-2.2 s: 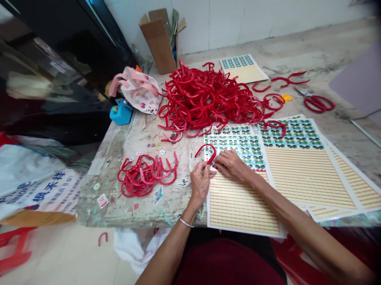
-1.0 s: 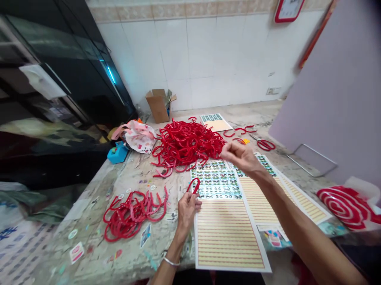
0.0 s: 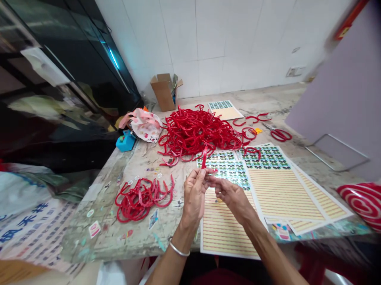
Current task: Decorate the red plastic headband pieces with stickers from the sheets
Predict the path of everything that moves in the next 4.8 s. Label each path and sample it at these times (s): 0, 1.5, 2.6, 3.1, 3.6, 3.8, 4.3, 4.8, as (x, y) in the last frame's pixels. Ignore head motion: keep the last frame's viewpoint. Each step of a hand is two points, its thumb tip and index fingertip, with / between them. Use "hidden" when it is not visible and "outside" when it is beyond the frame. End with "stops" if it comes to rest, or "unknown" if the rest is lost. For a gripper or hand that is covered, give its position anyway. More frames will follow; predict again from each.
red plastic headband: (204, 159) (212, 176) (212, 177) stops
left hand: (205, 171)/(208, 172) (216, 188)/(218, 190) (215, 189)/(219, 191) (214, 192)/(219, 192) stops
right hand: (222, 182)/(214, 182) (215, 182)/(213, 183) (215, 182)/(214, 185) (215, 185)/(215, 189) stops

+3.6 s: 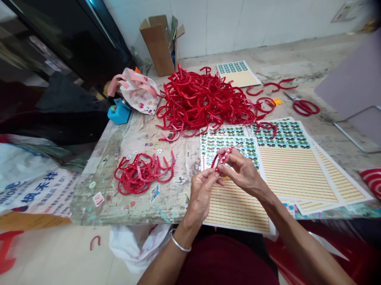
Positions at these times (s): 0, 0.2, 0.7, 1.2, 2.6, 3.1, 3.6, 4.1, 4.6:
red heart-patterned sticker strip: (225, 156) (225, 156) (226, 156) (226, 156) (227, 157) (241, 153) (241, 154) (241, 155) (239, 155)
right hand: (221, 167)/(219, 168) (221, 167)/(219, 168) (222, 167)/(219, 166) (222, 167)/(220, 168) (223, 165)/(220, 165) (230, 160)/(225, 158) (231, 161)/(225, 161) (231, 162)/(227, 165) (229, 161)/(224, 166)

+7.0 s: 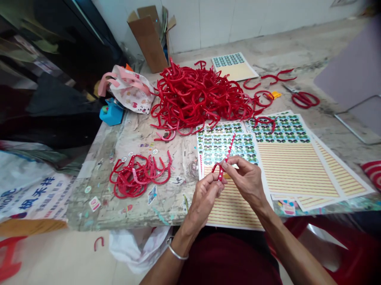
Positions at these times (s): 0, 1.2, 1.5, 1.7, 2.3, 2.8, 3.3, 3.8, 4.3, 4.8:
red plastic headband: (218, 167) (220, 168) (219, 165) (219, 165) (218, 173) (222, 179) (226, 181) (225, 183) (228, 179) (230, 173)
red heart-patterned sticker strip: (229, 153) (232, 154) (231, 152) (231, 149) (227, 158) (231, 167) (227, 179) (228, 181) (228, 178) (229, 169)
left hand: (222, 182)/(227, 185) (221, 175)/(227, 183) (222, 175)/(226, 184) (222, 175)/(224, 187) (220, 181)/(217, 195) (224, 187)/(229, 189) (228, 187)/(234, 186) (231, 186)/(233, 187) (229, 186)/(234, 186) (229, 194)/(237, 194)
right hand: (224, 165)/(225, 168) (227, 166)/(226, 168) (226, 166)/(225, 167) (225, 168)/(223, 167) (221, 173)/(218, 160) (223, 177)/(219, 169) (228, 175)/(221, 174) (234, 182)/(226, 174) (230, 173)/(224, 170) (227, 177)/(224, 160)

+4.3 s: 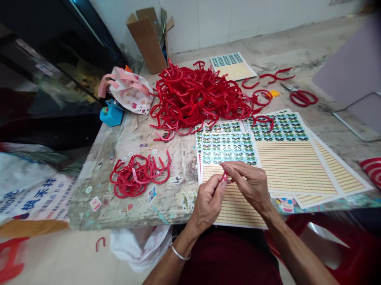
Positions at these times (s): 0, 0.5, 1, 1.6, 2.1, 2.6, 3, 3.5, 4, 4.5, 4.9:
red plastic headband: (225, 177) (226, 172) (225, 176) (227, 176) (216, 177) (195, 172) (168, 163) (162, 170) stops
red plastic headband: hidden hidden hidden hidden hidden hidden (207, 124) (219, 118) (234, 132) (226, 145) (203, 142)
red heart-patterned sticker strip: (226, 177) (227, 168) (226, 175) (228, 175) (217, 181) (192, 172) (167, 164) hidden hidden hidden hidden
left hand: (226, 184)/(232, 184) (227, 192)/(235, 192) (226, 190)/(235, 191) (228, 192)/(234, 183) (217, 189)/(227, 190) (183, 180)/(199, 184) (170, 170)/(172, 168) (186, 166)/(189, 161) (206, 153)/(212, 152) (208, 156)/(212, 160) (195, 159)/(200, 161)
right hand: (228, 171)/(222, 168) (224, 175)/(222, 159) (223, 190)/(221, 167) (222, 185)/(221, 174) (219, 174)/(214, 177) (184, 178)/(187, 174) (208, 128)/(209, 132) (219, 113)/(220, 121) (229, 142)/(231, 142) (229, 156)/(229, 155) (225, 167)/(220, 158)

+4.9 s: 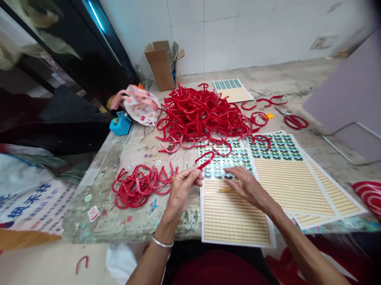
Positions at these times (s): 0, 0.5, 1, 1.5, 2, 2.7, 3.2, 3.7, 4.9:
red plastic headband: (208, 156) (200, 165) (209, 167) (213, 166) (200, 167) (199, 164) (209, 178) (196, 152) (198, 152)
red heart-patterned sticker strip: hidden hidden hidden hidden hidden hidden hidden (222, 168) (214, 167)
small yellow craft knife: (226, 190) (258, 189) (283, 192) (331, 174) hidden hidden hidden hidden hidden
yellow-striped and green sticker sheet: (230, 190) (231, 191) (240, 195) (287, 172) (287, 168) stops
left hand: (201, 171)/(204, 174) (197, 182)/(200, 180) (207, 187)/(207, 185) (209, 184)/(210, 183) (198, 185)/(200, 183) (197, 180)/(200, 180) (204, 197)/(207, 197) (195, 167)/(198, 167) (199, 165)/(201, 167)
right hand: (227, 181)/(222, 172) (250, 191)/(254, 187) (276, 190)/(277, 196) (320, 174)/(324, 182) (243, 182)/(238, 182) (213, 179)/(212, 179) (212, 217)/(210, 216) (210, 163)/(210, 164) (206, 164)/(207, 165)

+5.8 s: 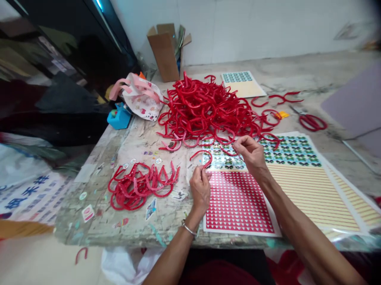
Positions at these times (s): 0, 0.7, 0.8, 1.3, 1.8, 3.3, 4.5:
red plastic headband: (206, 154) (240, 155) (238, 155) (232, 158) (236, 171) (239, 185) (239, 184)
red heart-patterned sticker strip: (233, 150) (251, 176) (255, 194) (240, 186) (264, 181) (246, 178) (248, 179)
small yellow craft knife: hidden (281, 174) (276, 176) (245, 214) stops
left hand: (205, 170)/(209, 169) (234, 170)/(242, 171) (231, 172)/(238, 174) (224, 178)/(231, 178) (230, 191)/(235, 190) (241, 197)/(244, 197) (239, 195)/(244, 194)
right hand: (234, 145)/(237, 147) (255, 170)/(258, 170) (253, 170)/(260, 167) (241, 196)/(234, 188) (260, 187)/(263, 192) (245, 184)/(249, 190) (245, 185)/(249, 189)

